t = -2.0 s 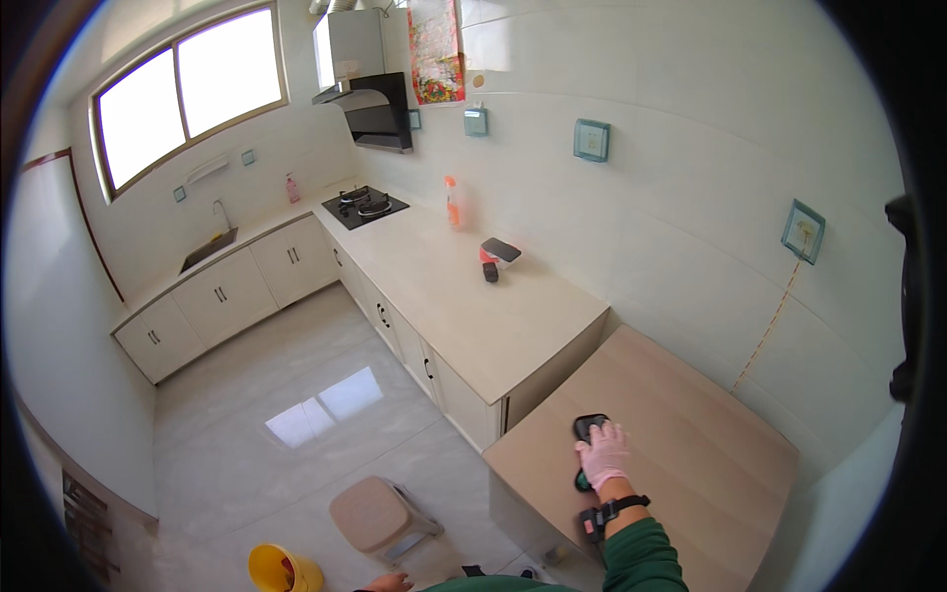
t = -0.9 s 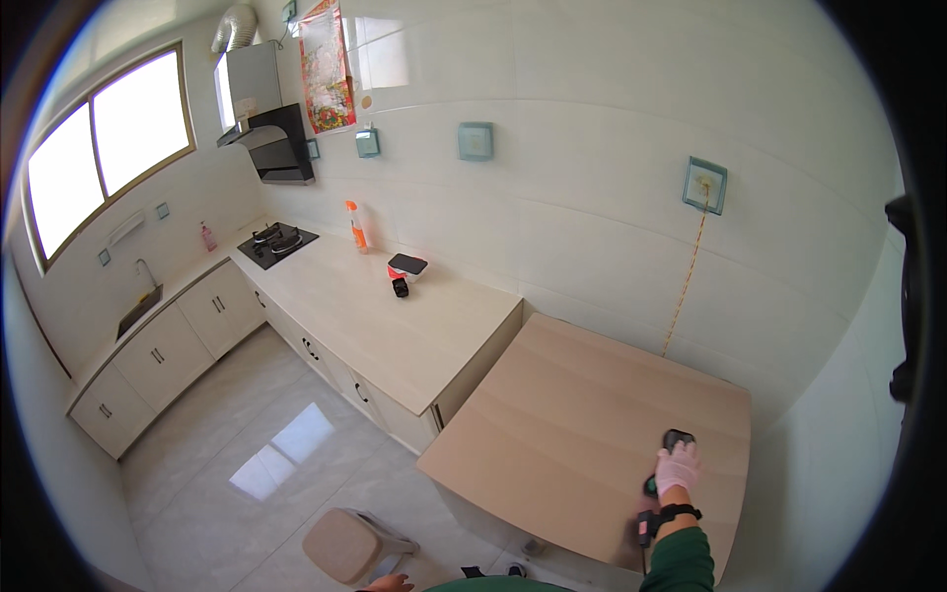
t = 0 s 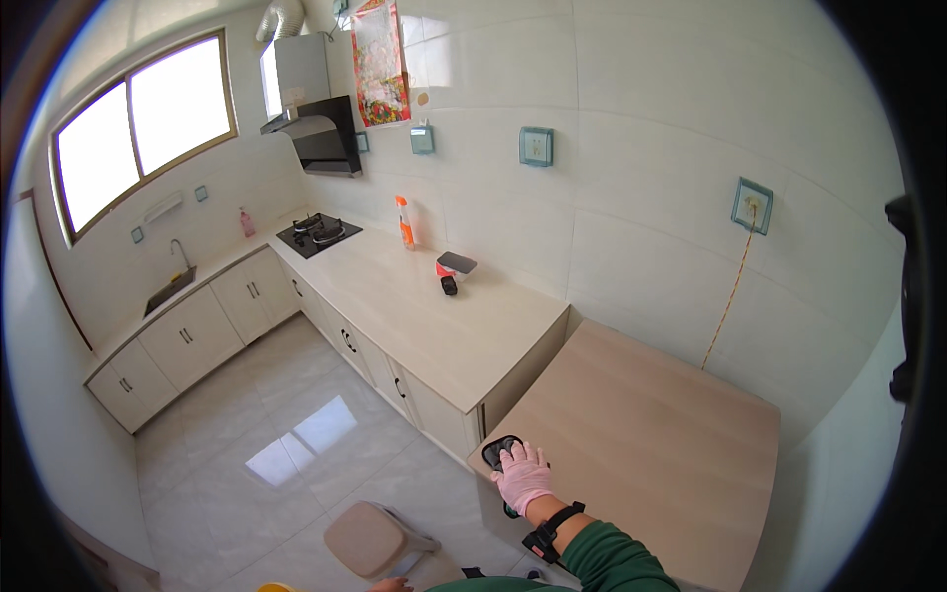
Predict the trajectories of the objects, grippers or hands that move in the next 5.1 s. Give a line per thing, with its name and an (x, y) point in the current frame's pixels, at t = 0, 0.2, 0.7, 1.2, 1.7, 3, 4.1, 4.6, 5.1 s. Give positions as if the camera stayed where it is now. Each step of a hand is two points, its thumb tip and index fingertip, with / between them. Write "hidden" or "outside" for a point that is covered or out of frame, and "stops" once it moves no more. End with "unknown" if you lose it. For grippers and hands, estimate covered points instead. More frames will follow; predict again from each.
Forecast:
black and green scrubbing tool: (511, 472) (499, 475) (505, 476) (651, 455) (732, 434) (706, 421) (536, 476) (663, 443) (523, 458)
left hand: (407, 586)/(408, 584) outside/(406, 591) (421, 574)/(412, 563) (509, 498)/(484, 474) (511, 495)/(485, 471) (514, 496)/(487, 473) (501, 513)/(499, 485) (492, 515)/(500, 488) (489, 514)/(498, 490)
right hand: (495, 473)/(507, 450) (483, 480)/(492, 456) (491, 480)/(500, 457) (642, 452)/(653, 435) (729, 423)/(739, 420) (697, 412)/(706, 404) (524, 479)/(528, 458) (656, 431)/(667, 424) (510, 459)/(515, 440)

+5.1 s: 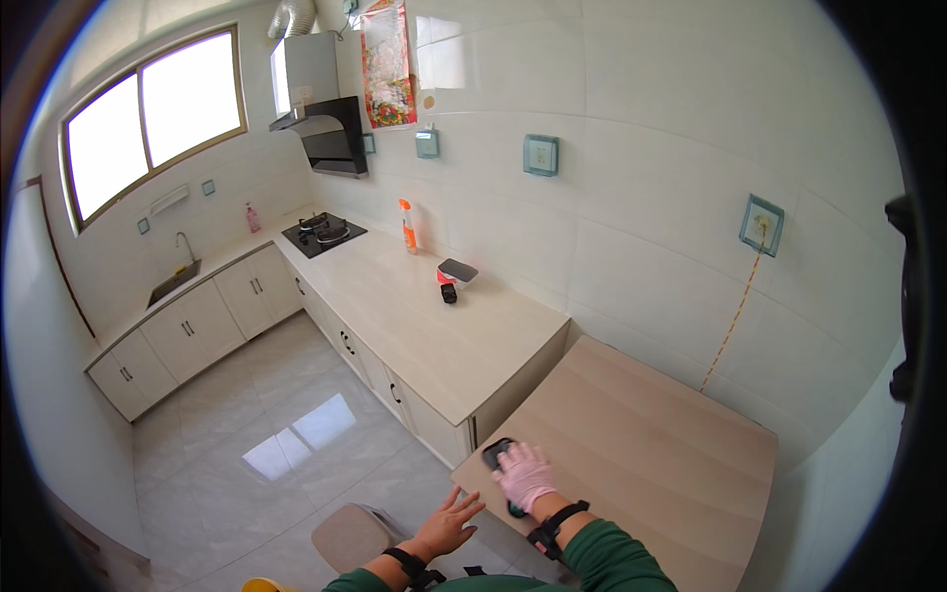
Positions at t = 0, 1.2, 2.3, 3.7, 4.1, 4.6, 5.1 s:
black and green scrubbing tool: (511, 474) (606, 476) (723, 569) (735, 467) (694, 425) (627, 395) (499, 455)
left hand: (473, 528)/(483, 505) (479, 505)/(477, 487) (486, 454)/(469, 431) (485, 465)/(470, 443) stops
right hand: (497, 475)/(505, 455) (596, 470)/(610, 456) (725, 558)/(739, 556) (735, 455)/(746, 455) (690, 414)/(700, 411) (619, 388)/(629, 378) (493, 458)/(489, 440)

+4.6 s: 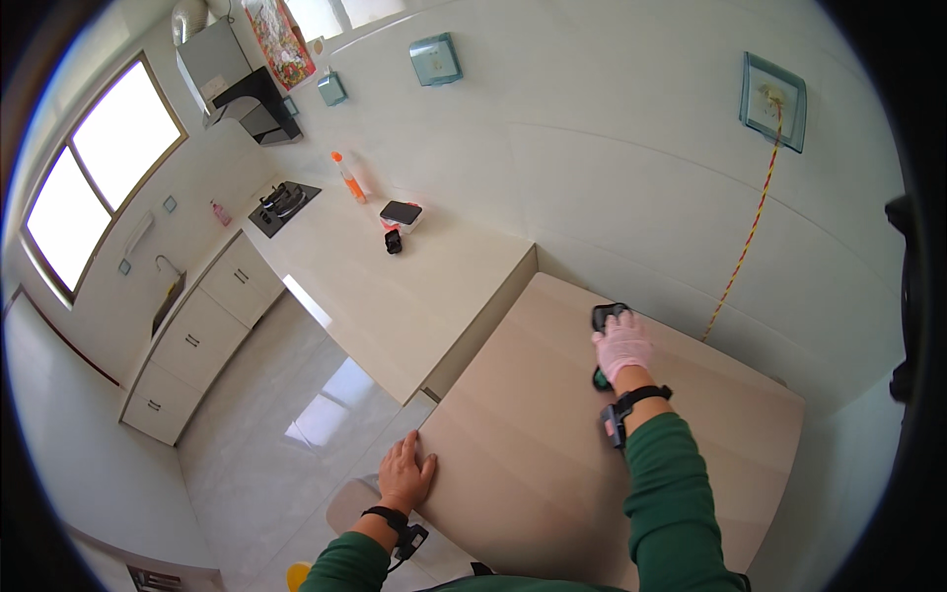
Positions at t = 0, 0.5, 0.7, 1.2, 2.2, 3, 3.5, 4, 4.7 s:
black and green scrubbing tool: (610, 342) (448, 437) (467, 411) (701, 374) (639, 454) (621, 508) (670, 467) (524, 477) (499, 446)
right hand: (596, 335)/(612, 317) (440, 442)/(437, 419) (458, 413)/(458, 390) (696, 364)/(709, 354) (626, 451)/(648, 432) (608, 513)/(626, 487) (659, 461)/(682, 444) (508, 486)/(517, 457) (491, 455)/(491, 429)

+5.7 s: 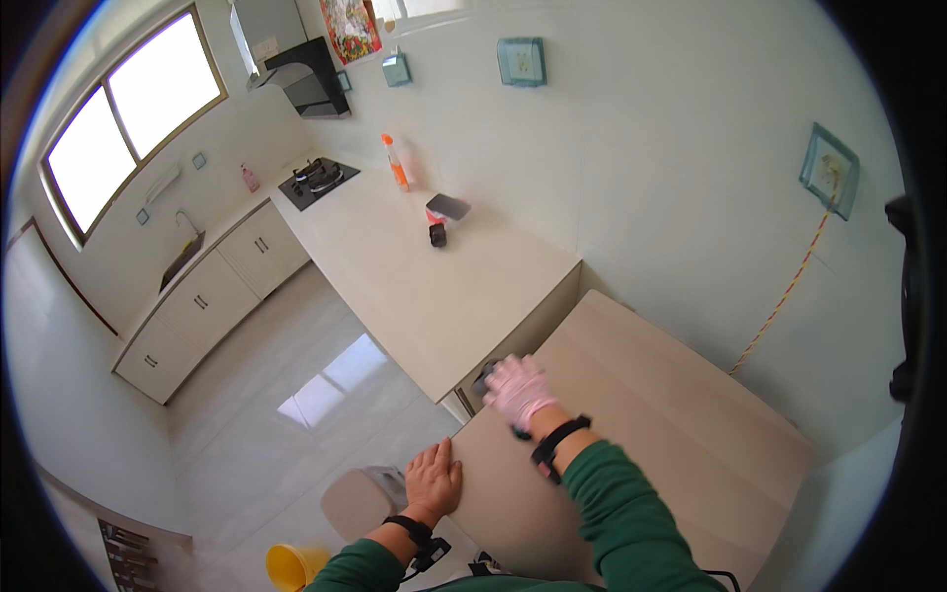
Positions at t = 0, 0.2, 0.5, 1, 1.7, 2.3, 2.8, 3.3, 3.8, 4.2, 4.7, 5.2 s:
black and green scrubbing tool: (505, 395) (466, 439) (459, 468) (467, 476) (706, 488) (655, 492) (520, 525) (736, 483) (767, 495) (623, 431) (497, 486) (713, 503)
left hand: (459, 465)/(443, 437) (459, 460)/(435, 429) (440, 450)/(427, 426) (460, 488)/(444, 457) unknown
right hand: (490, 397)/(497, 380) (452, 444)/(454, 422) (438, 472)/(434, 447) (457, 479)/(457, 454) (703, 480)/(721, 466) (645, 488)/(665, 472) (510, 530)/(516, 502) (735, 475)/(751, 467) (774, 480)/(783, 483) (611, 425)/(630, 407) (483, 489)/(488, 464) (711, 494)/(730, 484)

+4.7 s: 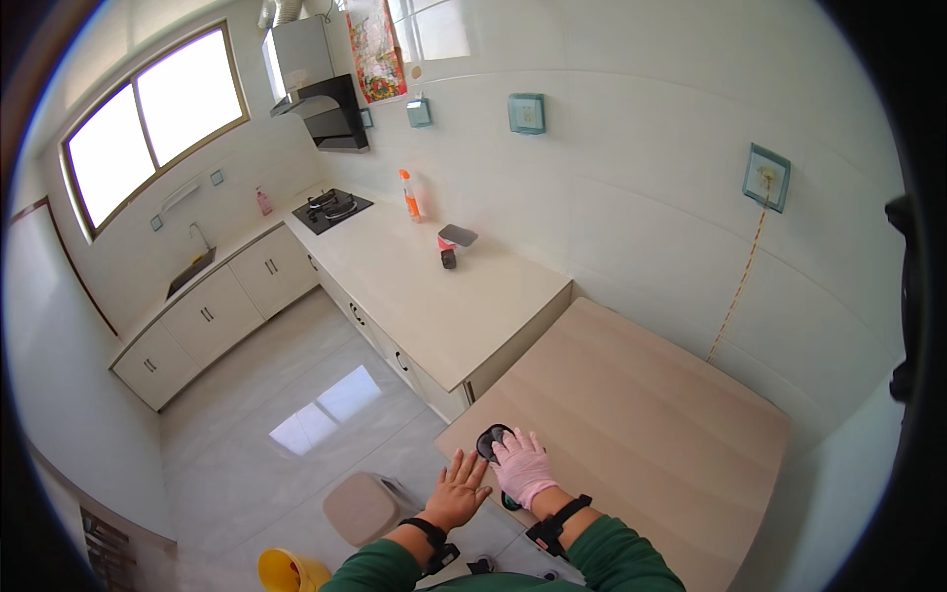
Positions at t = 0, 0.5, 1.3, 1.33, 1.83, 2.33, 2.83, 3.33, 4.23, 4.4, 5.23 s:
black and green scrubbing tool: (505, 462) (703, 478) (591, 437) (579, 435) (494, 447) (651, 474) (744, 539) (678, 511) (489, 455) (494, 475) (711, 572)
right hand: (492, 463)/(497, 442) (700, 469)/(717, 460) (581, 432)/(594, 416) (569, 432)/(581, 415) (486, 450)/(486, 431) (642, 469)/(658, 454) (746, 528)/(758, 525) (673, 503)/(692, 495) (475, 456)/(483, 437) (479, 478)/(486, 459) (710, 561)/(726, 559)

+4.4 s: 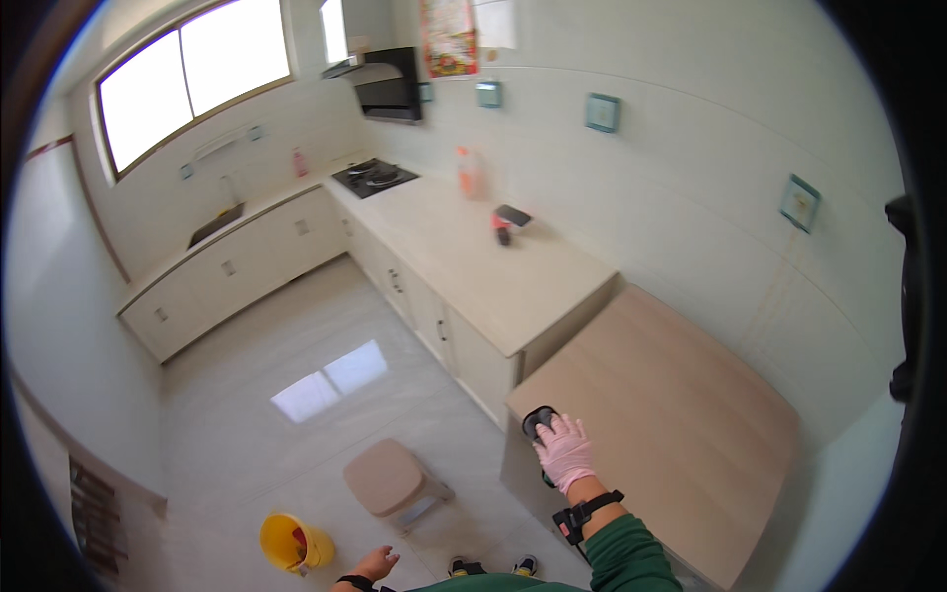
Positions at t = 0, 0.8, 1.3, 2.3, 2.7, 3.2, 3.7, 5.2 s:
black and green scrubbing tool: (547, 443) (726, 554) (603, 457) (689, 483) (703, 497) (650, 476) (626, 455) (582, 378)
left hand: (399, 555)/(389, 550) (454, 531)/(450, 521) (388, 553)/(379, 546) (408, 548)/(404, 538) (403, 555)/(395, 546) (398, 553)/(392, 544) (381, 544)/(379, 539) (380, 403)/(379, 402)
right hand: (534, 445)/(540, 427) (727, 543)/(739, 543) (592, 451)/(607, 437) (683, 476)/(699, 468) (703, 485)/(717, 481) (644, 466)/(660, 458) (618, 446)/(635, 437) (574, 372)/(594, 362)

